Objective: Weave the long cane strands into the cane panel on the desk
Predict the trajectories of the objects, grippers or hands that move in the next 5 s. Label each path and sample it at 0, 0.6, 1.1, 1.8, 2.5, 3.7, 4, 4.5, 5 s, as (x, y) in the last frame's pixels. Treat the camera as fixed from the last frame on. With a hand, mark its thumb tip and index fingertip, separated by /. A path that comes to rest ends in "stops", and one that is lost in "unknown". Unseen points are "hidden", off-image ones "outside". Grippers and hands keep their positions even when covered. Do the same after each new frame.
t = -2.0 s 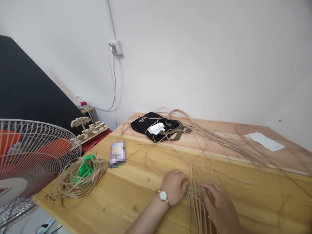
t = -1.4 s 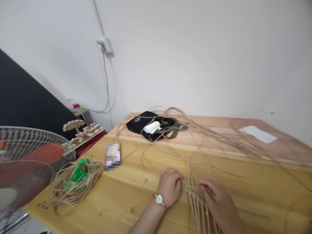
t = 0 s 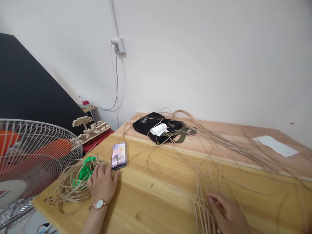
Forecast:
woven cane panel: (206, 218) (205, 218) (207, 219) (209, 226) (206, 225) (205, 223) (207, 227) (207, 228) (207, 230)
left hand: (116, 170)/(111, 164) (144, 181)/(148, 173) (185, 192)/(194, 195) (196, 195)/(199, 201) (196, 197)/(196, 195) (194, 198)/(194, 195) (195, 198)/(194, 195) (189, 195)/(191, 183) (195, 202)/(197, 192)
right hand: (209, 198)/(206, 198) (210, 199)/(205, 198) (213, 199)/(207, 198) (205, 202)/(199, 203) (206, 201)/(199, 190) (204, 191)/(197, 186) (205, 194)/(197, 192) (206, 194)/(195, 189) (203, 198)/(195, 189)

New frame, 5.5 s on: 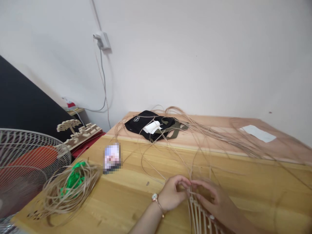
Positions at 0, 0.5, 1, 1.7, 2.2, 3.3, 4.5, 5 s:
left hand: (189, 196)/(192, 187) (191, 194)/(192, 185) (189, 194)/(192, 187) (189, 192)/(192, 186) (189, 192)/(192, 187) (190, 193)/(193, 193) stops

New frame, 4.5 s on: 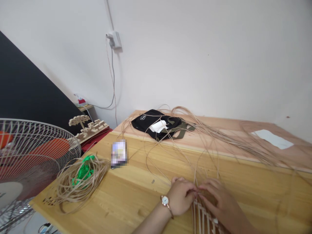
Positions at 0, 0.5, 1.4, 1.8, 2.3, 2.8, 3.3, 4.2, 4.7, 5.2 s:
woven cane panel: (204, 218) (204, 218) (203, 212) (204, 216) (210, 225) (210, 226) (210, 228) (210, 229) (212, 233) (210, 231)
left hand: (197, 193)/(200, 197) (197, 194)/(200, 196) (135, 154)/(127, 146) (157, 166)/(154, 159) (189, 189)/(194, 193) (191, 190)/(194, 192) (191, 188)/(193, 189) (192, 189)/(194, 190) (195, 195)/(195, 199) (194, 193)/(193, 198)
right hand: (201, 194)/(198, 190) (201, 194)/(198, 190) (201, 194)/(198, 191) (201, 194)/(199, 192) (203, 193)/(198, 193) (203, 193)/(199, 195) (203, 194)/(196, 193) (206, 191)/(193, 180) (202, 186)/(196, 184) (198, 188)/(191, 186)

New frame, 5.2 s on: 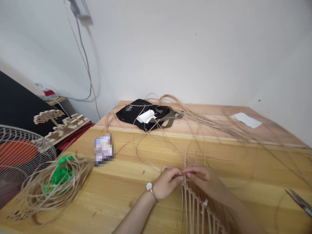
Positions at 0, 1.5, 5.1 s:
woven cane panel: (198, 208) (197, 209) (201, 215)
long cane weaving strand: (185, 162) (183, 168) (239, 206)
right hand: (187, 172)/(180, 171) (183, 183)/(183, 185) unknown

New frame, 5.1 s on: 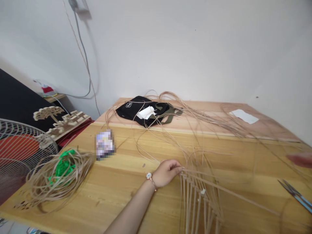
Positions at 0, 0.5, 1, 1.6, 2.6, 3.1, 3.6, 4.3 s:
woven cane panel: (198, 203) (199, 202) (198, 202) (197, 202) (197, 201) (197, 200) (194, 197) (195, 199)
long cane weaving strand: (234, 194) (245, 171) (200, 167) (196, 161) (201, 163) (203, 173) (216, 186) (219, 173)
left hand: (182, 169)/(181, 173) (182, 167)/(183, 170) (182, 168)/(183, 169) (181, 169)/(182, 169) (180, 168)/(183, 168) (180, 167)/(181, 166) (177, 163)/(177, 162) (177, 164)/(178, 161)

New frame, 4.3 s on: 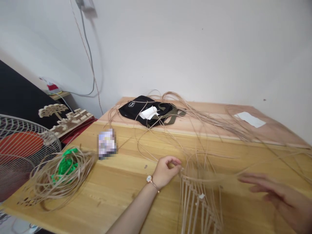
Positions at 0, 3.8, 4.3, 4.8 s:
woven cane panel: (199, 205) (191, 180) (184, 175) (199, 169)
long cane weaving strand: (224, 178) (210, 145) (200, 135) (199, 121)
left hand: (180, 167)/(181, 164) (261, 175)/(248, 172) (214, 168)/(212, 169) (212, 173)/(212, 169)

